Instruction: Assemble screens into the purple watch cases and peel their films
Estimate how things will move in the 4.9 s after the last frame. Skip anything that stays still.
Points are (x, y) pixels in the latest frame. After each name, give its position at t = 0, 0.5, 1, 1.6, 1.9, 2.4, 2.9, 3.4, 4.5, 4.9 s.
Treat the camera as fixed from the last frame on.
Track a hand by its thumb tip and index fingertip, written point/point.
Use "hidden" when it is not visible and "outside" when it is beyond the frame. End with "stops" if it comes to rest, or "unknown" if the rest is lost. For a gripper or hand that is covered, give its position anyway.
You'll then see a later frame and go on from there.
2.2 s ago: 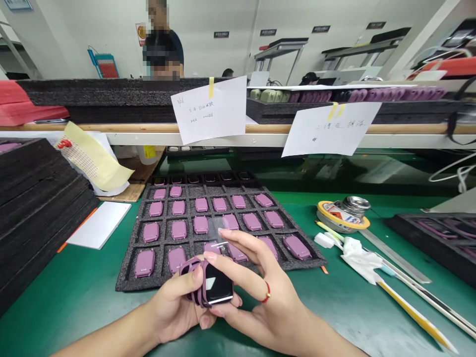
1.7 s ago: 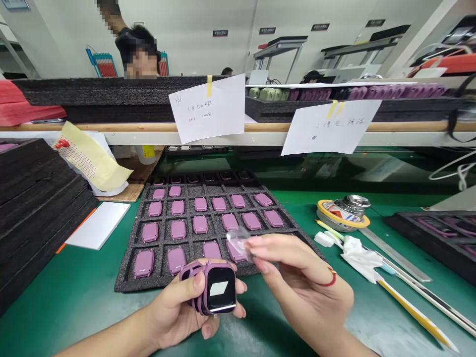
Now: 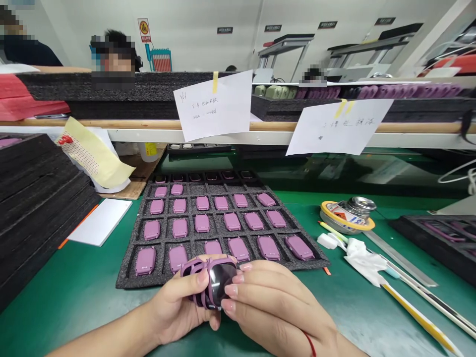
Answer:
purple watch case with screen: (222, 283) (226, 282) (228, 266) (219, 238) stops
purple watch case with screen: (205, 285) (206, 281) (213, 285) (219, 281) (212, 276) (214, 280) (216, 280) (219, 288) (222, 233) (222, 233)
purple watch case with screen: (197, 283) (197, 277) (202, 281) (203, 282) (199, 279) (199, 280) (201, 279) (204, 277) (217, 291) (212, 274)
purple watch case with screen: (187, 272) (190, 269) (192, 273) (194, 282) (190, 282) (191, 282) (192, 282) (194, 274) (200, 295) (195, 286)
left hand: (210, 270)/(227, 260) (215, 262)/(225, 264) (214, 260)/(231, 265) (212, 258)/(229, 265) (206, 247)/(218, 268) (211, 250)/(229, 266) (210, 251)/(225, 267) (217, 263)/(222, 277) (218, 258)/(235, 279) (204, 243)/(219, 271)
right hand: (247, 310)/(224, 310) (215, 308)/(221, 259) (229, 273)/(226, 241) (231, 246)/(223, 224) (214, 295)/(218, 293) (275, 231)/(272, 243) (240, 294)/(228, 292) (208, 319)/(210, 258) (225, 242)/(222, 216) (212, 293)/(221, 288)

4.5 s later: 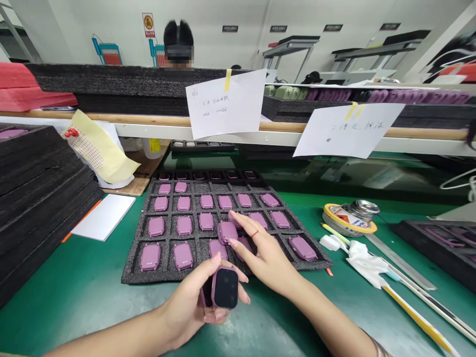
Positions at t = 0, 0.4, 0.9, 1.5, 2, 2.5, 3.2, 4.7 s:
purple watch case with screen: (225, 288) (221, 271) (224, 273) (225, 274) (225, 275) (227, 286) (228, 230) (230, 227)
purple watch case with screen: (208, 292) (204, 282) (206, 282) (207, 285) (208, 285) (207, 289) (219, 307) (227, 284)
left hand: (227, 255)/(243, 277) (213, 240)/(228, 269) (217, 241)/(240, 259) (213, 244)/(236, 262) (218, 249)/(233, 265) (223, 251)/(234, 270) (232, 255)/(238, 310) (220, 243)/(246, 273)
right hand: (232, 239)/(228, 214) (221, 289)/(231, 285) (275, 238)/(272, 245) (260, 296)/(239, 290) (232, 302)/(224, 288) (227, 304)/(227, 259) (229, 234)/(228, 214) (271, 252)/(268, 251)

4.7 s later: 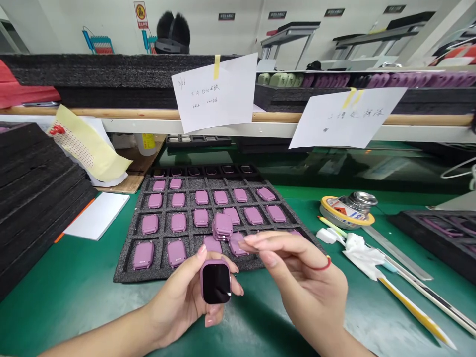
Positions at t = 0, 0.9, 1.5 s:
purple watch case with screen: (216, 283) (222, 289) (236, 219)
left hand: (209, 241)/(236, 271) (207, 245)/(226, 277) (220, 249)/(226, 283)
right hand: (260, 250)/(256, 249) (210, 311)/(215, 261) (232, 229)/(229, 211)

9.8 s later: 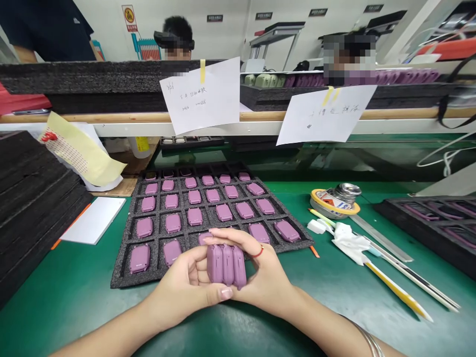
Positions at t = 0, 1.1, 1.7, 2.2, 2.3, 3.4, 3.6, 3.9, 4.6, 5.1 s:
stack of three purple watch cases: (226, 266) (225, 272) (216, 272) (218, 279) (218, 279) (223, 272) (223, 272) (218, 277) (222, 275) (216, 276)
left hand: (238, 290)/(234, 258) (239, 297)/(232, 263) (240, 295)/(230, 256) (235, 294)/(234, 259) (235, 293)/(235, 259) (241, 311)/(228, 256) (242, 312)/(228, 257) (229, 272)/(226, 258) (227, 271)/(230, 257) (233, 278)/(228, 255)
right hand: (209, 292)/(212, 232) (209, 292)/(219, 225) (211, 321)/(218, 234) (239, 239)/(211, 221) (236, 247)/(209, 224) (206, 297)/(210, 237) (207, 297)/(211, 237) (206, 288)/(215, 227) (210, 287)/(221, 220) (204, 290)/(211, 228)

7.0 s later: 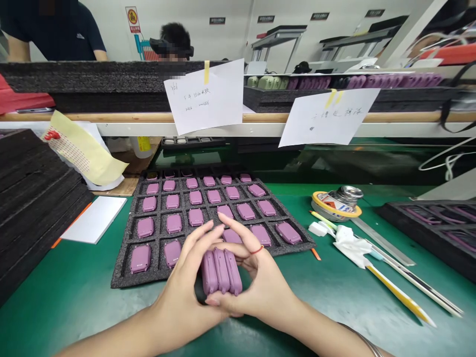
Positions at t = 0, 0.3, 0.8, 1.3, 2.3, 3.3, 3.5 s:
stack of three purple watch cases: (221, 273) (217, 273) (212, 274) (205, 271) (202, 270) (202, 270) (206, 273)
left hand: (240, 308)/(221, 232) (240, 305)/(214, 229) (239, 284)/(233, 260) (218, 256)/(223, 252) (199, 237)/(220, 259) (206, 244)/(215, 260) (212, 251)/(216, 264)
right hand: (206, 303)/(219, 214) (208, 296)/(219, 223) (204, 296)/(210, 232) (215, 286)/(226, 281) (208, 302)/(210, 244) (214, 294)/(204, 270) (206, 295)/(206, 249)

